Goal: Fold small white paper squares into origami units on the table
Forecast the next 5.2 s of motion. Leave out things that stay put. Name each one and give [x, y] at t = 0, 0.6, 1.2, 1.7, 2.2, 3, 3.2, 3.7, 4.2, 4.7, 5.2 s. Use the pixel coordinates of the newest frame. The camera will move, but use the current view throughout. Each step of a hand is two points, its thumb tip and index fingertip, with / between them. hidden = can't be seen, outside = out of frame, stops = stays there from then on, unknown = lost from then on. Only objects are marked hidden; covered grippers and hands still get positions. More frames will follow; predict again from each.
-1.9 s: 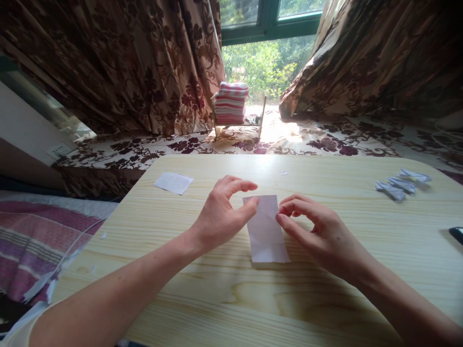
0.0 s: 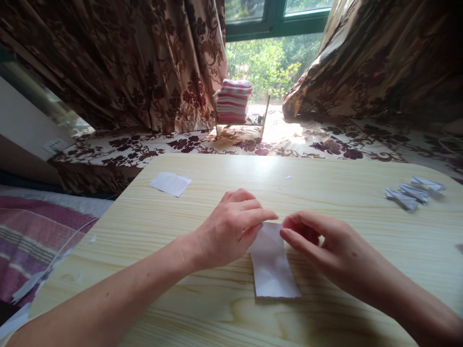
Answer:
creased white paper piece: [272, 260] [289, 262] [277, 243] [276, 244] [278, 248] [278, 250] [278, 250] [277, 250] [276, 232] [286, 212] [292, 219]
left hand: [260, 220]/[278, 220] [272, 226]/[300, 227] [278, 275]/[290, 263] [278, 279]/[286, 258] [286, 288]/[287, 262] [287, 292]/[287, 262] [289, 297]/[287, 262] [288, 294]/[286, 260] [259, 206]/[253, 190] [299, 137]/[292, 156] [290, 201]/[284, 214]
right hand: [283, 231]/[291, 244] [294, 224]/[293, 238] [292, 220]/[293, 240] [287, 232]/[288, 245] [285, 228]/[291, 242] [286, 232]/[292, 247] [285, 232]/[289, 246] [284, 235]/[291, 251] [289, 220]/[290, 231] [308, 202]/[310, 220] [318, 198]/[315, 212]

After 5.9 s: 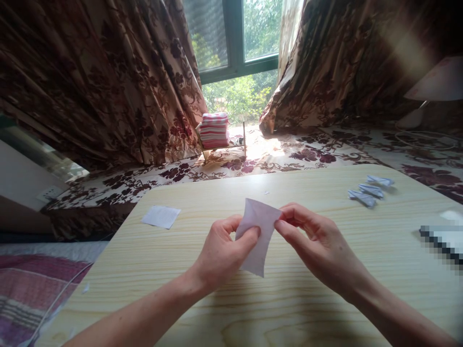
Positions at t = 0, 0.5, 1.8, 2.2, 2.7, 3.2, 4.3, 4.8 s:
left hand: [261, 230]/[265, 237] [257, 222]/[260, 232] [253, 214]/[256, 220] [258, 223]/[266, 228] [256, 221]/[262, 235] [255, 221]/[262, 238] [257, 219]/[262, 238] [259, 229]/[260, 242]
right hand: [275, 221]/[276, 230] [271, 223]/[270, 233] [267, 227]/[270, 245] [273, 227]/[272, 228] [270, 228]/[273, 235] [270, 224]/[272, 235] [267, 225]/[269, 238] [272, 220]/[274, 234]

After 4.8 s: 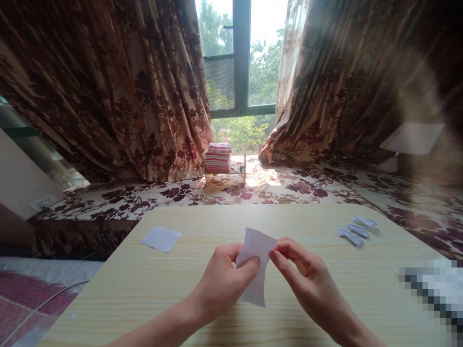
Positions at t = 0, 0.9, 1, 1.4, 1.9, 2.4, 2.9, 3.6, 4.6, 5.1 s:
creased white paper piece: [257, 267] [257, 266] [257, 267] [259, 282] [255, 295] stops
left hand: [260, 260]/[261, 273] [259, 257]/[263, 272] [259, 258]/[263, 272] [257, 251]/[257, 247] [247, 264]/[251, 272] [244, 263]/[246, 276] [243, 260]/[247, 272] [246, 261]/[246, 276] [248, 267]/[251, 274] [248, 271]/[253, 275]
right hand: [271, 252]/[273, 266] [271, 255]/[271, 265] [270, 258]/[271, 267] [270, 266]/[273, 279] [268, 282]/[269, 286] [272, 311]/[256, 300] [278, 317]/[258, 307] [278, 318]/[256, 301] [277, 320]/[254, 300] [279, 313]/[260, 304]

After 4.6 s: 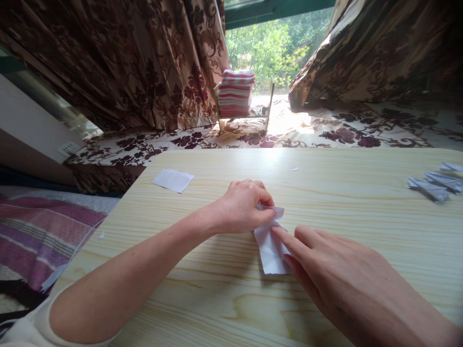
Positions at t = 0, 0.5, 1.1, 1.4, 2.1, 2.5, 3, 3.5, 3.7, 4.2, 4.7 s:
creased white paper piece: [271, 242] [275, 241] [274, 244] [275, 248] [277, 251] [277, 251] [276, 248] [273, 245] [272, 245] [274, 245] [276, 245]
left hand: [271, 211]/[273, 218] [270, 215]/[274, 220] [268, 219]/[274, 225] [269, 220]/[275, 226] [278, 221]/[269, 229] [277, 224]/[266, 233] [273, 222]/[272, 226] [256, 219]/[263, 223] [257, 220]/[262, 223] [254, 222]/[257, 226] [262, 229]/[266, 232]
right hand: [302, 263]/[275, 243] [308, 259]/[284, 248] [309, 263]/[283, 251] [311, 266]/[284, 255] [307, 262]/[291, 262] [307, 262]/[281, 247] [309, 263]/[284, 244] [292, 251]/[282, 240] [293, 248]/[291, 252] [288, 240]/[281, 238] [288, 243]/[285, 245]

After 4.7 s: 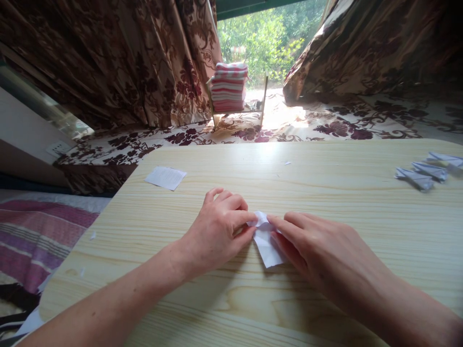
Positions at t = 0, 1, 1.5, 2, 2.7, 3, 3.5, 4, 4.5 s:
left hand: [254, 224]/[257, 227] [251, 225]/[246, 218] [249, 227]/[244, 222] [249, 226]/[245, 221] [257, 244]/[259, 244] [256, 244]/[260, 241] [254, 235]/[252, 225] [257, 232]/[262, 227] [256, 233]/[261, 235]
right hand: [279, 237]/[276, 238] [266, 216]/[264, 218] [269, 207]/[264, 209] [264, 209]/[258, 215] [266, 213]/[263, 222] [270, 213]/[258, 221] [268, 218]/[261, 225] [276, 215]/[270, 221] [270, 218]/[269, 225]

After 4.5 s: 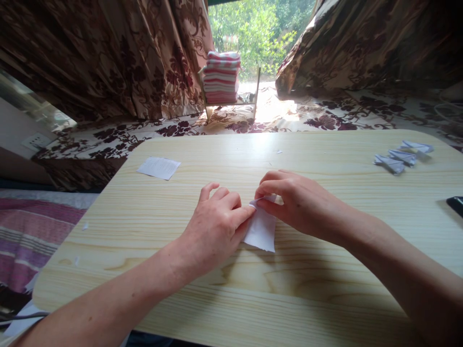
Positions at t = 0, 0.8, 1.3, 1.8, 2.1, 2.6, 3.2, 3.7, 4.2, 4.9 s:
creased white paper piece: [261, 227] [261, 228] [259, 229] [264, 223] [264, 224] [266, 221] [265, 224] [275, 217] [283, 223] [282, 214]
left hand: [249, 215]/[253, 218] [253, 221]/[255, 219] [249, 213]/[250, 214] [253, 216]/[255, 216] [252, 216]/[262, 204] [254, 217]/[266, 205] [256, 201]/[252, 211] [269, 198]/[263, 210] [263, 198]/[259, 206] [270, 212]/[289, 192]
right hand: [262, 201]/[261, 208] [263, 203]/[261, 211] [266, 209]/[261, 219] [273, 209]/[273, 210] [275, 214]/[269, 223] [287, 208]/[269, 213] [273, 209]/[270, 215] [276, 196]/[278, 208] [283, 191]/[277, 208] [286, 182]/[270, 189]

